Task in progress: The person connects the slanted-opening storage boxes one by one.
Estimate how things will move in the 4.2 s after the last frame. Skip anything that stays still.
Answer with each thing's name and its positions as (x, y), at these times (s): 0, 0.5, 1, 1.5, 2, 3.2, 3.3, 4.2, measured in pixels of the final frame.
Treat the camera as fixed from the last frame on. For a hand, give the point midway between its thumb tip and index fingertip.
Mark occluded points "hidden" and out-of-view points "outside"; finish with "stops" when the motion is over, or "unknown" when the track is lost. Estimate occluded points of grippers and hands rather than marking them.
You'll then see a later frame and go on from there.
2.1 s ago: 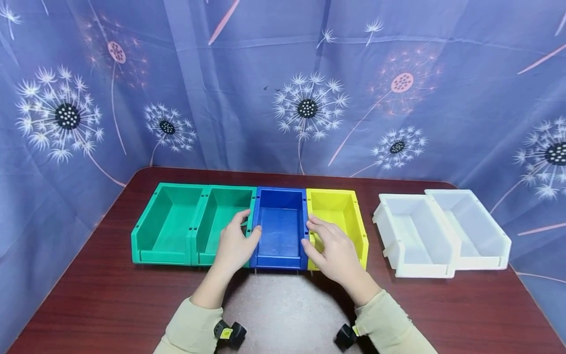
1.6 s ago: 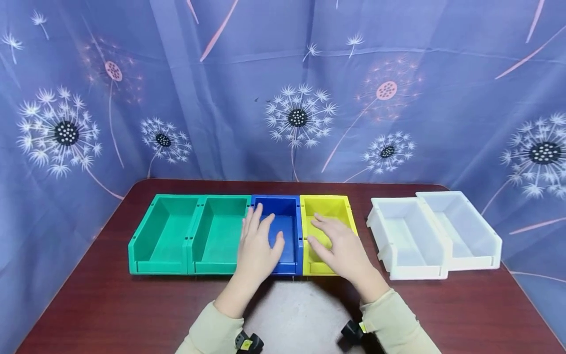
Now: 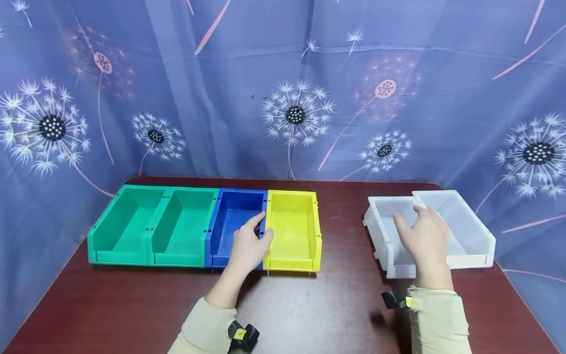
white plastic storage bin: (400, 237) (374, 234) (358, 240) (357, 244) (356, 225) (354, 221) stops
white plastic storage bin: (456, 229) (433, 229) (411, 223) stops
right hand: (408, 211) (398, 211) (381, 218) (385, 221) (387, 208) (383, 207) (383, 206) (376, 202)

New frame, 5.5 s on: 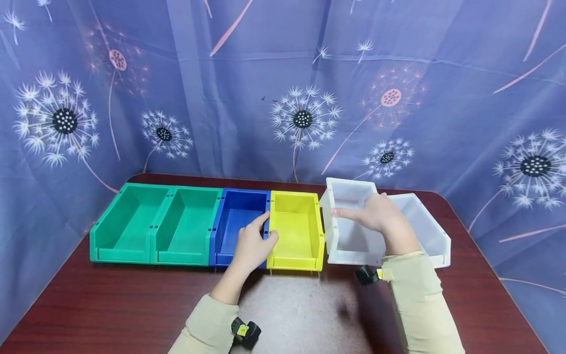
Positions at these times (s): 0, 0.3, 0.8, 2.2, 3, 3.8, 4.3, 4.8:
right hand: (350, 209) (351, 197) (330, 197) (328, 219) (328, 219) (329, 212) stops

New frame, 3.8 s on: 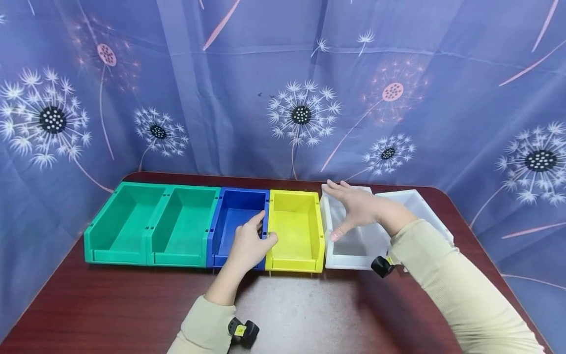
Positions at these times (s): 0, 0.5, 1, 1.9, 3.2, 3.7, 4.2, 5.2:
white plastic storage bin: (416, 225) (416, 225) (416, 225) (416, 225) (416, 225) (415, 230) (414, 230) (406, 218)
left hand: (272, 221) (272, 221) (272, 220) (272, 222) (310, 216) (323, 219) (318, 218) (317, 218)
right hand: (329, 211) (328, 210) (327, 211) (325, 218) (412, 210) (436, 216) (439, 223) (433, 219)

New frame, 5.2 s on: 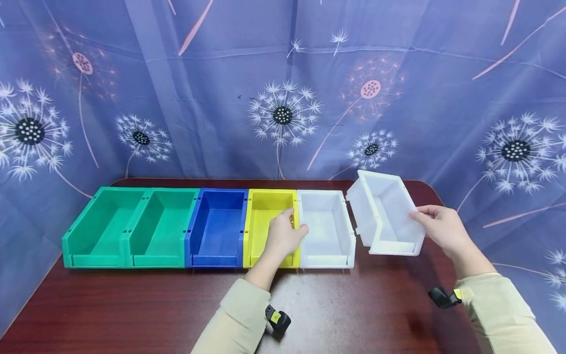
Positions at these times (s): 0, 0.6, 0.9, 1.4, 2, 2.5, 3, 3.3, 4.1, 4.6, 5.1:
white plastic storage bin: (386, 213) (387, 216) (386, 217) (387, 216) (385, 216) (383, 216) (383, 218) (382, 218) (379, 220) (378, 222) (375, 229)
right hand: (414, 212) (414, 215) (414, 215) (414, 213) (412, 210) (387, 200) (363, 204) (360, 214) (360, 221) (357, 223) (353, 229)

